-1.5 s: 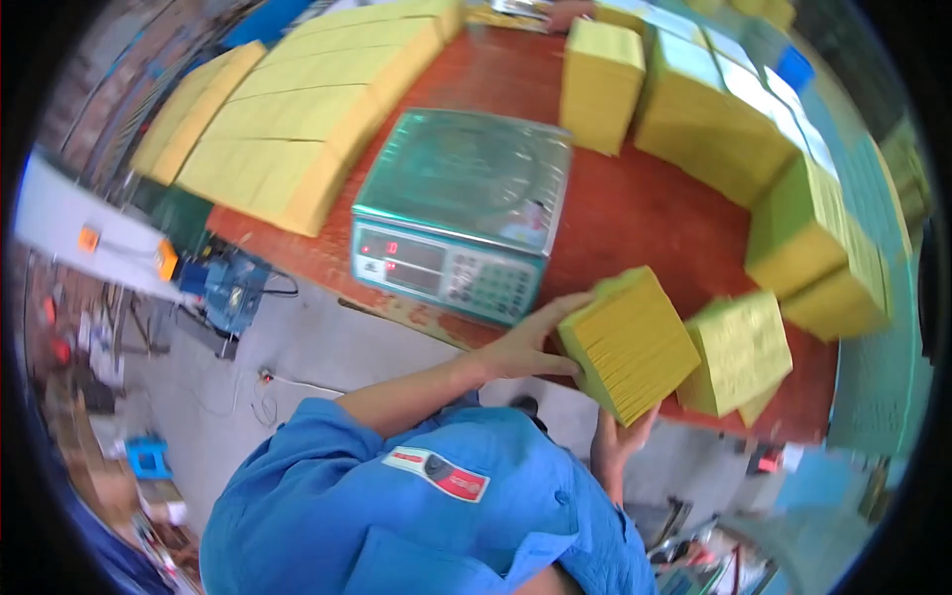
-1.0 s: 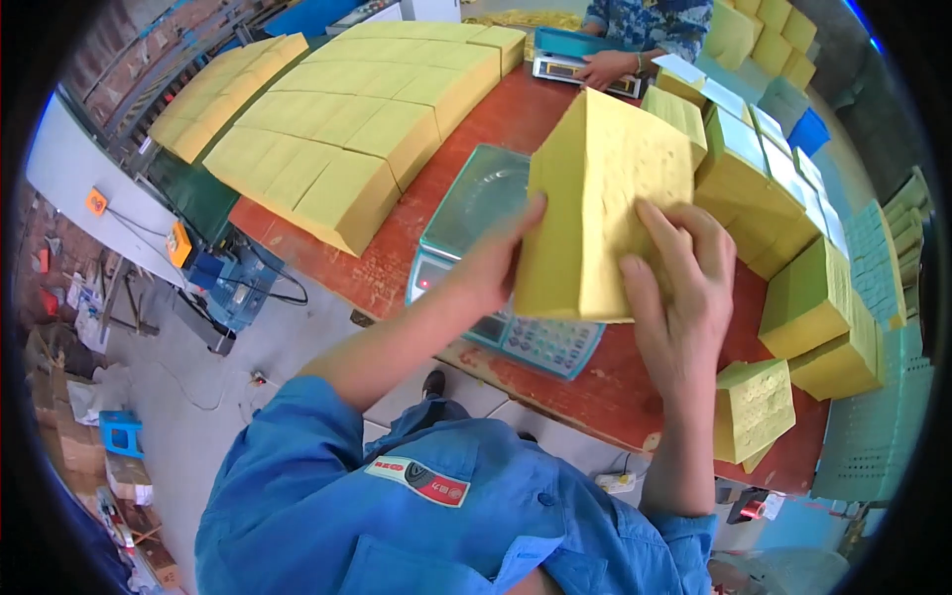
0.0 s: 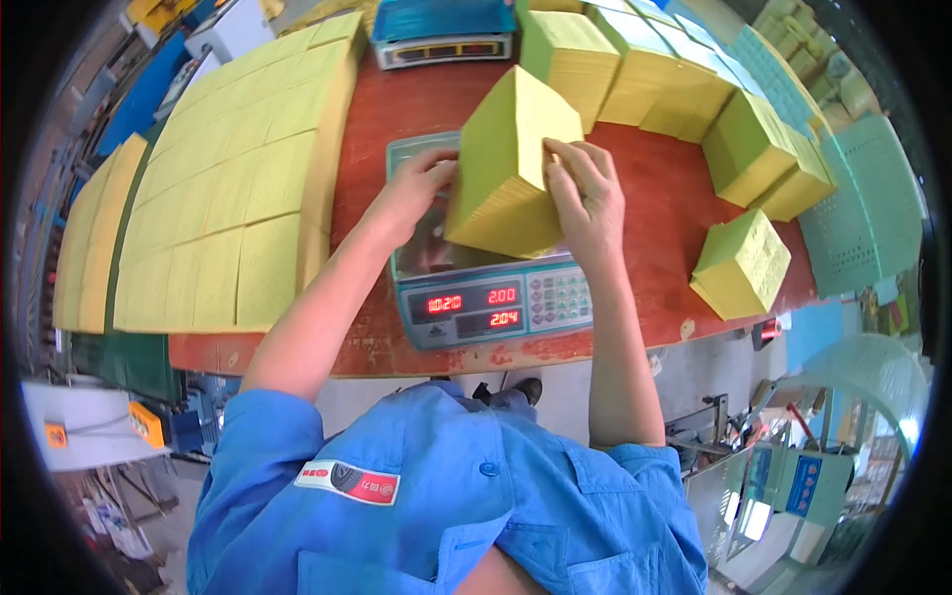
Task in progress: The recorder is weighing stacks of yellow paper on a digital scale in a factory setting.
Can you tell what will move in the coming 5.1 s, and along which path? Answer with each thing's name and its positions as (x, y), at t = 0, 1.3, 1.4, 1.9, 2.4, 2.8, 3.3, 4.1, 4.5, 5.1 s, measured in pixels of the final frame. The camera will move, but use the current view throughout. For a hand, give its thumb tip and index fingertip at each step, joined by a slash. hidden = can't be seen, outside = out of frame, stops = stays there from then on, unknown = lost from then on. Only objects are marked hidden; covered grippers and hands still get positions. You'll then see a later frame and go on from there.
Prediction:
thick yellow paper stack: (513, 167) (505, 204) stops
thick yellow paper stack: (280, 271) (280, 271) (280, 271) (280, 271) (280, 271) (280, 271) (294, 271) (345, 377) (356, 361) (499, 100)
medium yellow paper stack: (742, 265) (742, 265) (742, 265) (728, 245) (700, 229) (737, 260) stops
left hand: (459, 160)/(469, 158) (478, 186)/(464, 131) (687, 227)/(677, 180) (711, 210)/(701, 223) (682, 192)/(671, 204) (731, 241)/(709, 212) (298, 274)/(267, 258) (299, 395)/(317, 376) (300, 407)/(325, 379) (467, 60)/(458, 87)
right hand: (556, 171)/(556, 148) (696, 338)/(693, 328) (718, 332)/(717, 321) (719, 299)/(717, 292) (717, 284)/(715, 276) (727, 327)/(726, 316) (522, 394)/(511, 387) (386, 374)/(372, 380) (424, 353)/(410, 353) (559, 92)/(540, 112)

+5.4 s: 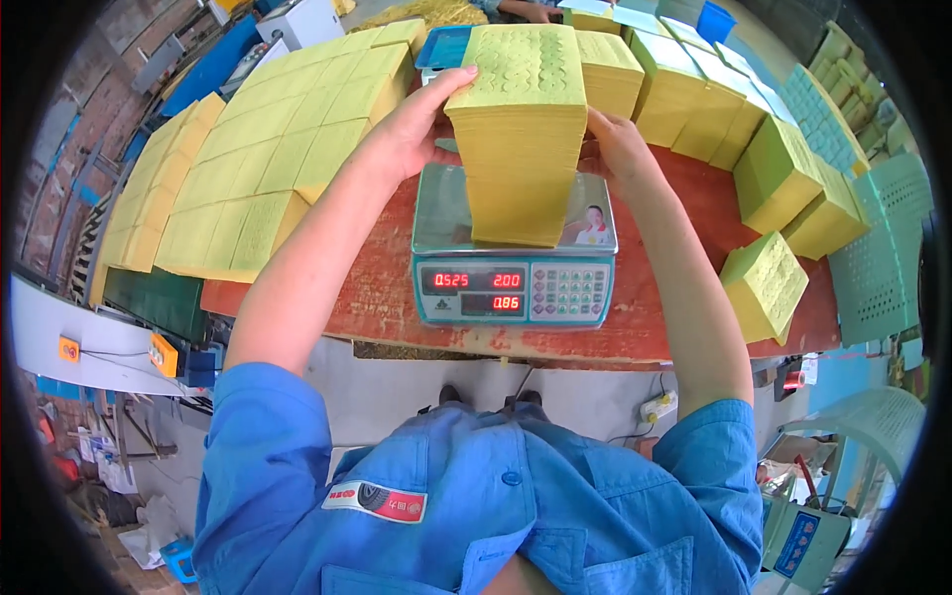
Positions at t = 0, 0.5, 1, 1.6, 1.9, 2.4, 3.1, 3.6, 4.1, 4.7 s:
medium yellow paper stack: (765, 286) (765, 286) (765, 286) (765, 286) (765, 286) (765, 286) (742, 275) (744, 277) (695, 255) (678, 262)
thin yellow paper stack: (712, 307) (712, 307) (712, 307) (712, 307) (712, 307) (712, 307) (712, 307) (712, 307) (712, 307) (713, 288)
left hand: (475, 70)/(480, 89) (439, 78)/(463, 102) (337, 333)/(346, 332) (360, 317)/(369, 314) (406, 208)/(422, 185) (743, 322)/(753, 318) (728, 238)/(716, 249) (716, 231)/(707, 245) (640, 221)/(629, 226) (653, 247)/(627, 233)
right hand: (577, 104)/(559, 124) (582, 116)/(566, 136) (668, 283)/(658, 278) (648, 290)/(643, 283) (656, 300)/(653, 290) (647, 352)/(642, 342) (758, 354)/(753, 345) (738, 338)/(736, 330) (704, 309)/(701, 305) (734, 314)/(753, 299)

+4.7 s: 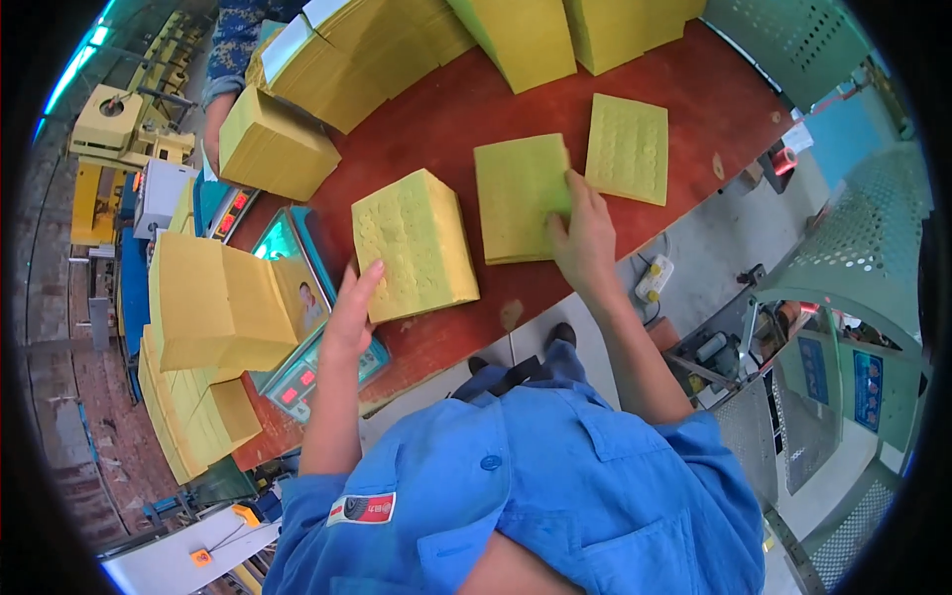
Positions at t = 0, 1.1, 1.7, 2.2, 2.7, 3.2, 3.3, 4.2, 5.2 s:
thin yellow paper stack: (524, 198) (500, 206) stops
thin sheaf of embossed yellow paper: (628, 149) (645, 214) (435, 261) (147, 268) (171, 275) (165, 281) (165, 281) hidden (153, 291)
left hand: (370, 261)/(369, 246) (620, 284)/(618, 238) (379, 352)/(382, 335) (129, 311)/(144, 316) (151, 303)/(166, 310) (157, 356)/(174, 363) (168, 375)/(181, 381) (142, 391)/(143, 378) (162, 330)/(156, 317)
right hand: (556, 218)/(576, 177) (670, 249)/(668, 236) (528, 297)/(512, 275) (134, 281)/(142, 250) (157, 285)/(165, 255) (197, 269)/(201, 242) (241, 273)/(241, 248) (307, 295)/(296, 277) (322, 306)/(312, 296)

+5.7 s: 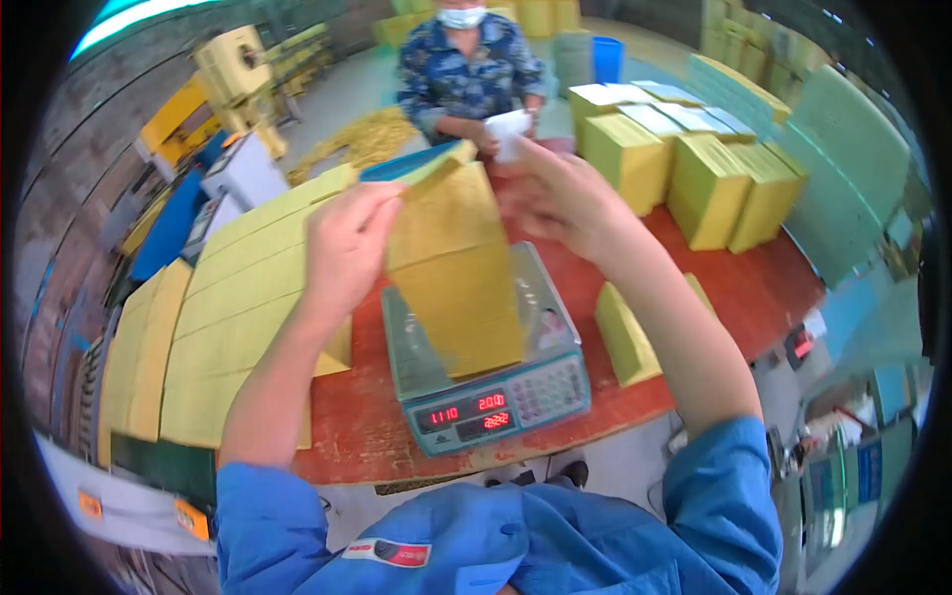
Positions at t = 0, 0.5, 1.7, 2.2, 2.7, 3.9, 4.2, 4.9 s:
thick yellow paper stack: (469, 320) (469, 320) (469, 320) (494, 371) (525, 380) (782, 296) (801, 280) (787, 282)
thick yellow paper stack: (443, 216) (443, 216) (456, 237) (451, 287) (478, 309) (761, 254) (778, 241) (769, 245)
thin sheaf of embossed yellow paper: (424, 168) (736, 225) (730, 324) stops
left hand: (396, 211)/(399, 199) (353, 263)/(325, 196) (420, 196)/(435, 218) (402, 253)/(426, 267) (409, 270)/(434, 281) (736, 238)/(731, 249) (745, 232)/(747, 233) (737, 253)/(733, 246)
right hand: (513, 150)/(493, 169) (757, 253)/(750, 233) (587, 268)/(574, 252) (536, 330)/(537, 309) (542, 376)/(518, 370) (811, 287)/(800, 293) (823, 284)/(814, 277) (793, 302)/(803, 291)

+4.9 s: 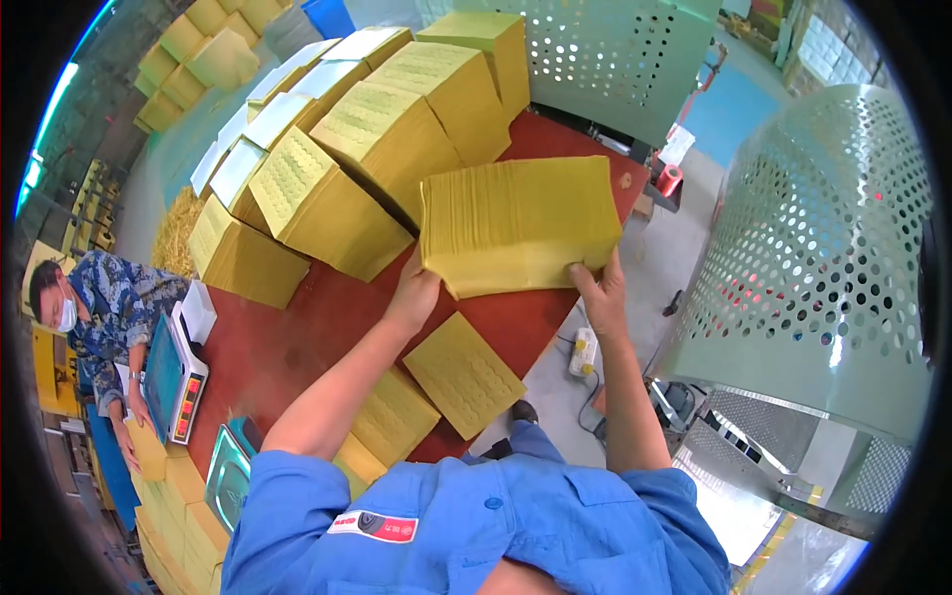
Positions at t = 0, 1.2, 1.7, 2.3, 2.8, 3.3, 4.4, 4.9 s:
thick yellow paper stack: (568, 220) (553, 213) (572, 147) (552, 119) stops
thick yellow paper stack: (473, 231) (559, 134) (574, 79) (561, 65) stops
thick yellow paper stack: (203, 522) (203, 522) (203, 522) (203, 522) (203, 522) (213, 526) (222, 572) (225, 514)
left hand: (442, 255)/(444, 232) (517, 171)/(523, 109) (560, 126)/(591, 69) (652, 188)/(673, 157) (207, 535)/(188, 526) (211, 512)/(189, 506) outside/(240, 571) (241, 532)/(253, 508)
right hand: (580, 265)/(598, 226) (587, 237)/(596, 233) (586, 192)/(597, 194) (598, 171)/(599, 170) (343, 359)/(334, 347) outside outside/(220, 582) (251, 526)/(206, 513)

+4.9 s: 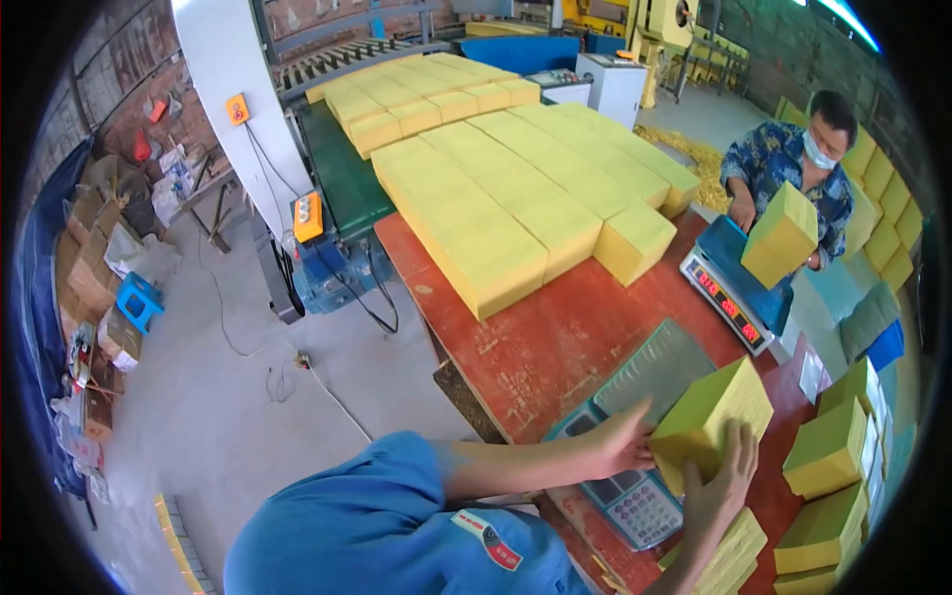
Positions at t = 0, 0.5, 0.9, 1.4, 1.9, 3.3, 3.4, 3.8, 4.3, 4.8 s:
thick yellow paper stack: (635, 242) (635, 242) (638, 252) (563, 345) (508, 370) (756, 379) (782, 384) (766, 390) (755, 377) (755, 377)
left hand: (654, 400)/(672, 425) (614, 174)/(609, 172) (666, 265)/(669, 227) (573, 372)/(607, 325) (441, 415)/(450, 369) (730, 345)/(745, 335) (788, 334)/(776, 344) (781, 353)/(763, 355) (746, 333)/(739, 339) (627, 284)/(636, 295)
right hand: (701, 471)/(741, 425) (486, 404)/(491, 390) (486, 400)/(495, 386) (482, 431)/(475, 422) (553, 380)/(564, 361) (788, 424)/(765, 411) (804, 412)/(781, 404) (782, 423)/(765, 414) (777, 428)/(763, 411) (759, 488)/(752, 460)

